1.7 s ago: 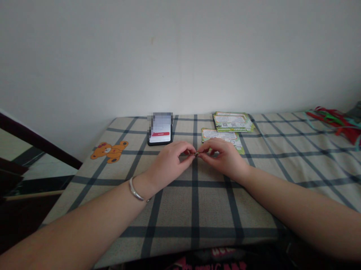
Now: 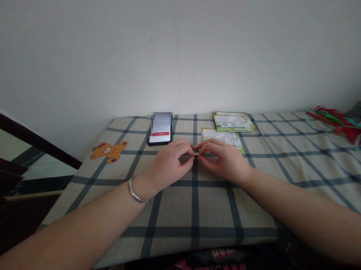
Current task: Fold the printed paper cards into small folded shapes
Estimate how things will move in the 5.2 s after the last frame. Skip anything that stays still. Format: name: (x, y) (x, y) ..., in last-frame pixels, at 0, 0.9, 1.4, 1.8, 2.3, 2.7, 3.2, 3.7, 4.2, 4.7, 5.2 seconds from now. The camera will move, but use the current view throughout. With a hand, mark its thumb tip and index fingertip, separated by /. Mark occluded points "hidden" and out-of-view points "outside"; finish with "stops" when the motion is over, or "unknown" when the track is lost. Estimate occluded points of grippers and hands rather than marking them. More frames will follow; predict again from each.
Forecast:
left hand: (192, 159)/(193, 158) (187, 152)/(188, 146) (185, 147)/(188, 145) (187, 148)/(190, 146) (193, 153)/(192, 152) (194, 156)/(194, 154) stops
right hand: (202, 158)/(201, 158) (206, 153)/(206, 147) (208, 147)/(209, 143) (210, 146)/(209, 144) (203, 155)/(199, 151) (203, 155)/(200, 154) (202, 154)/(199, 155) (202, 155)/(199, 156) (199, 155)/(200, 158) (200, 157)/(198, 155) (206, 154)/(205, 154)

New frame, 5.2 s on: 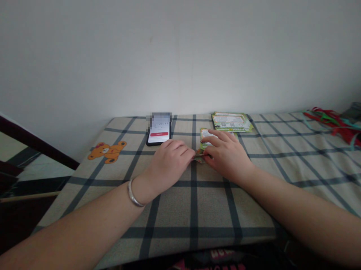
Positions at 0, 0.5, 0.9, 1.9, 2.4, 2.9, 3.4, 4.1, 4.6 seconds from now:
small folded paper boat: (199, 156) (199, 156) (199, 156) (195, 157) (195, 158) (194, 158) stops
left hand: (192, 158)/(192, 157) (193, 159)/(193, 158) (194, 159)/(194, 158) (189, 158)/(187, 158) (190, 159)/(185, 158) (192, 159)/(187, 157) (190, 157)/(184, 157) stops
right hand: (205, 154)/(204, 154) (203, 154)/(202, 155) (204, 155)/(202, 155) (203, 159)/(207, 159) (202, 156)/(203, 157) (199, 158)/(200, 157) (198, 157)/(202, 160) (194, 161)/(202, 160) (199, 160)/(201, 159)

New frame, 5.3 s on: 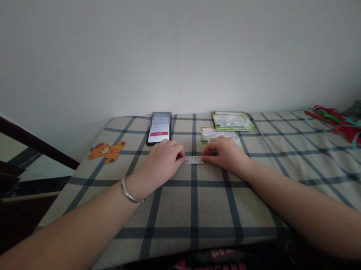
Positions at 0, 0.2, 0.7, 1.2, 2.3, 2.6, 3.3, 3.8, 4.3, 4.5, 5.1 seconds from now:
small folded paper boat: (193, 160) (193, 160) (193, 160) (192, 159) (195, 153) (196, 148) (196, 144) (196, 143) (201, 135) (192, 132) (177, 114)
left hand: (186, 159)/(181, 159) (184, 159)/(180, 160) (189, 161)/(184, 158) (192, 166)/(188, 155) (189, 155)/(188, 154) (185, 151)/(190, 148) (181, 147)/(190, 141) (180, 147)/(187, 131) (187, 161)/(192, 157) stops
right hand: (202, 158)/(203, 157) (202, 158)/(203, 157) (201, 158)/(203, 157) (200, 161)/(201, 157) (200, 156)/(198, 154) (204, 150)/(199, 151) (208, 145)/(201, 139) (211, 140)/(207, 140) (211, 135)/(211, 134) (204, 132)/(205, 132) (187, 116)/(189, 115)

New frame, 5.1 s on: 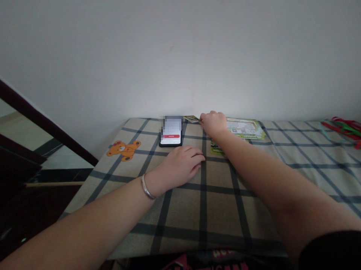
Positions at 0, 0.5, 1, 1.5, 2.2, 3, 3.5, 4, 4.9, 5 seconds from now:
green-bordered printed paper card: (220, 147) (220, 147) (220, 147) (235, 146) (238, 147) (226, 160) (222, 168) (224, 173) (226, 166) (226, 165)
left hand: (200, 165)/(204, 162) (201, 165)/(205, 162) (203, 165)/(207, 162) (202, 165)/(207, 162) (203, 165)/(208, 162) (203, 159)/(207, 152) (201, 161)/(206, 154) (203, 163)/(208, 158) (214, 173)/(218, 154) (215, 174)/(219, 156)
right hand: (201, 121)/(203, 120) (219, 147)/(218, 141) (227, 156)/(224, 151) (221, 156)/(223, 144) (222, 157)/(220, 153) (218, 174)/(214, 175) (226, 179)/(221, 180) (231, 188)/(227, 183) (220, 160)/(230, 165) (220, 159)/(230, 164)

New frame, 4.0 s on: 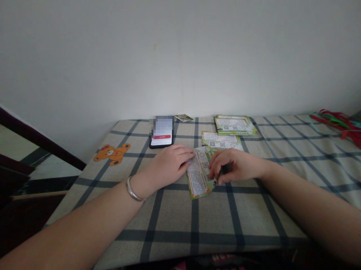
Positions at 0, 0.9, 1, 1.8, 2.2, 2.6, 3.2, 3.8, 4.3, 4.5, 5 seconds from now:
green-bordered printed paper card: (201, 172) (202, 164) (202, 163) (203, 162) (202, 162) stops
left hand: (191, 163)/(197, 156) (200, 172)/(205, 152) (201, 172)/(206, 154) (196, 169)/(202, 157) (197, 165)/(201, 160) (194, 165)/(192, 154) (191, 165)/(187, 156) (191, 165)/(189, 157) (188, 161)/(192, 154) (186, 159)/(189, 153) (187, 156)/(187, 155)
right hand: (218, 186)/(215, 182) (209, 159)/(219, 162) (209, 157)/(219, 161) (208, 154)/(208, 148) (205, 159)/(208, 153) (205, 160)/(206, 152) (205, 160)/(204, 151) (206, 160)/(207, 152) (205, 160)/(206, 152) (207, 158)/(207, 150) (211, 156)/(210, 151)

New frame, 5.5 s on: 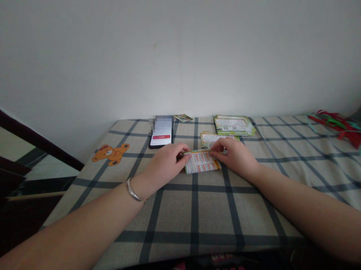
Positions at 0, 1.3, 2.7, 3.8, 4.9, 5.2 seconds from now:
left hand: (189, 155)/(190, 153) (186, 154)/(185, 154) (186, 156)/(186, 154) (190, 163)/(188, 163) (190, 166)/(188, 162) (190, 168)/(188, 162)
right hand: (212, 153)/(214, 153) (212, 151)/(212, 152) (209, 153)/(207, 153) (206, 165)/(204, 158) (203, 172)/(195, 173) (204, 173)/(196, 175)

